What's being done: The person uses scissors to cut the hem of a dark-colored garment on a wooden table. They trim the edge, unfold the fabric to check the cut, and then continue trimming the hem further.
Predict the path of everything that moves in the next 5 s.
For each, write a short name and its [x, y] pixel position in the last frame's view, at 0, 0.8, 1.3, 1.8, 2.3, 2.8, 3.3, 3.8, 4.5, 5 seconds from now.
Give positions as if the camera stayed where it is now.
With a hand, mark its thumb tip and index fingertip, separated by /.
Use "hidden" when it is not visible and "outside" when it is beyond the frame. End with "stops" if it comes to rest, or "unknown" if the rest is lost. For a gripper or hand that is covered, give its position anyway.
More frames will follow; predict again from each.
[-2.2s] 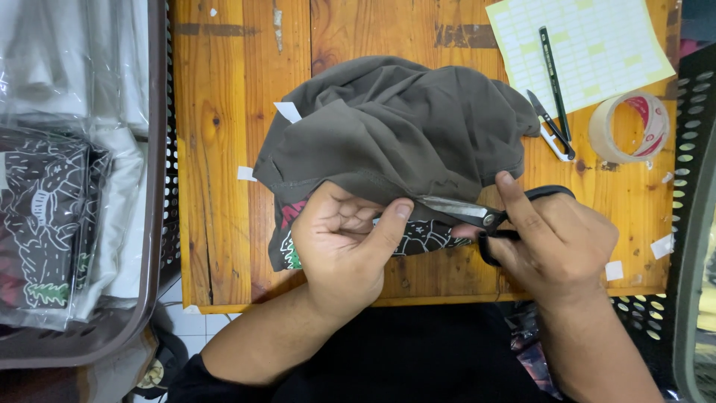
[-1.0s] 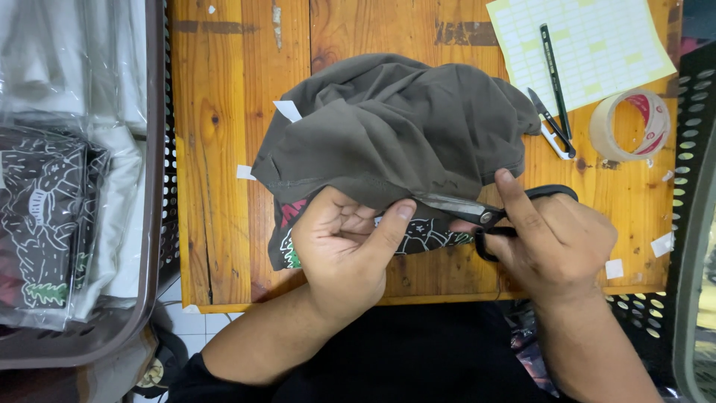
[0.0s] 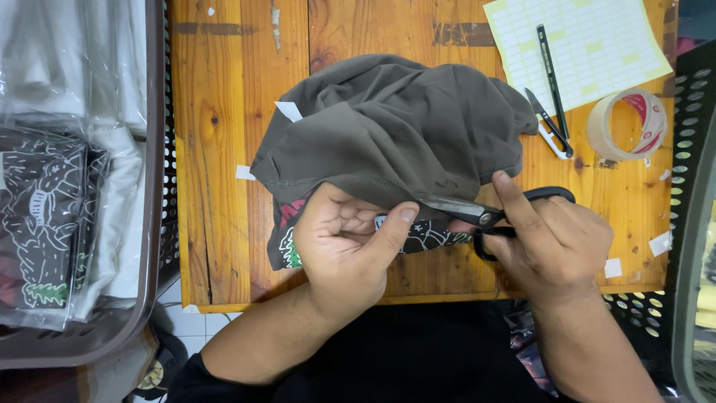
left hand: [408, 210]/[379, 203] [383, 187]/[377, 178] [406, 205]/[372, 177] [403, 202]/[373, 178] [401, 203]/[374, 177] [403, 203]/[375, 180] [398, 198]/[370, 177] [405, 204]/[349, 148] [405, 205]/[347, 151] [407, 205]/[352, 151]
right hand: [471, 213]/[503, 175] [461, 216]/[506, 174] [448, 219]/[500, 172] [443, 219]/[499, 168] [442, 217]/[496, 169] [455, 212]/[496, 171] [460, 220]/[501, 174] [446, 226]/[500, 174] stops

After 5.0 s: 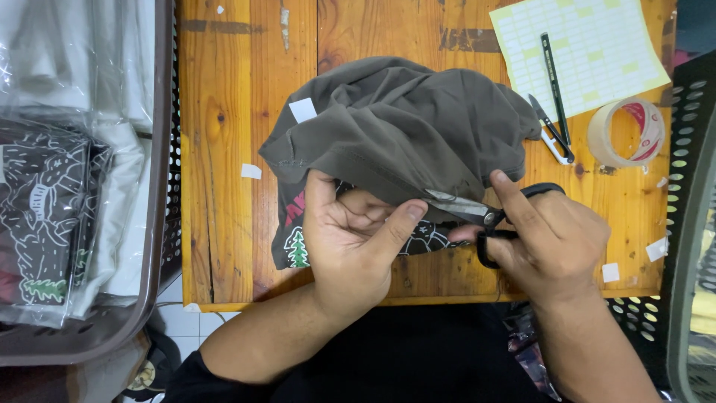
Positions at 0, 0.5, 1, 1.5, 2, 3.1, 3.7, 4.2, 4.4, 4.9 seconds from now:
right hand: [454, 230]/[498, 175] [468, 231]/[501, 177] [460, 230]/[501, 178] [482, 217]/[504, 178] [487, 220]/[511, 179] [445, 242]/[491, 174] [450, 236]/[493, 174] [453, 228]/[493, 173] [451, 229]/[493, 174] [467, 229]/[500, 175]

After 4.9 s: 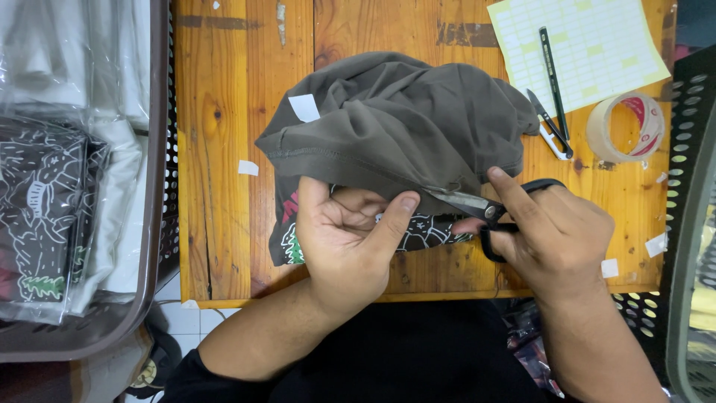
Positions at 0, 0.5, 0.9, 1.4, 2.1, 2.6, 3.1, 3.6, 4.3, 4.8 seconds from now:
left hand: [409, 200]/[362, 158] [415, 202]/[361, 158] [416, 205]/[365, 161] [421, 207]/[374, 176] [422, 206]/[374, 174] [424, 206]/[374, 172] [424, 206]/[373, 171] [425, 203]/[376, 171] [426, 204]/[377, 175] [416, 201]/[375, 171]
right hand: [464, 224]/[497, 170] [448, 235]/[491, 170] [448, 230]/[489, 169] [458, 222]/[489, 170] [456, 223]/[490, 171] [461, 231]/[491, 172] [445, 238]/[486, 172] stops

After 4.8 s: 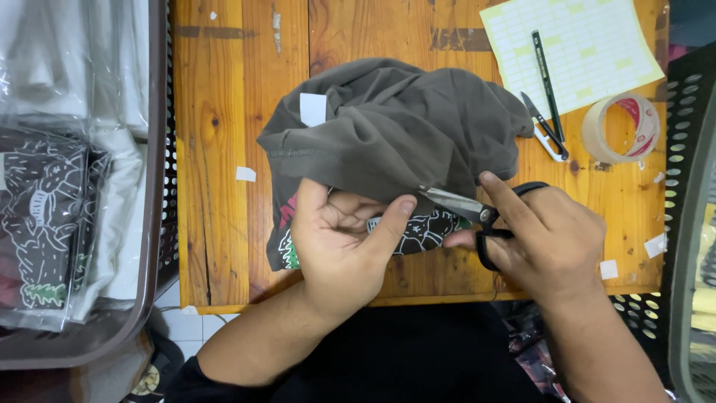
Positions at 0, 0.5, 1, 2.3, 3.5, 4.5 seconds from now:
left hand: [408, 205]/[368, 176] [408, 203]/[363, 176] [415, 210]/[375, 180] [416, 209]/[376, 185] [416, 210]/[377, 193] [420, 212]/[379, 197]

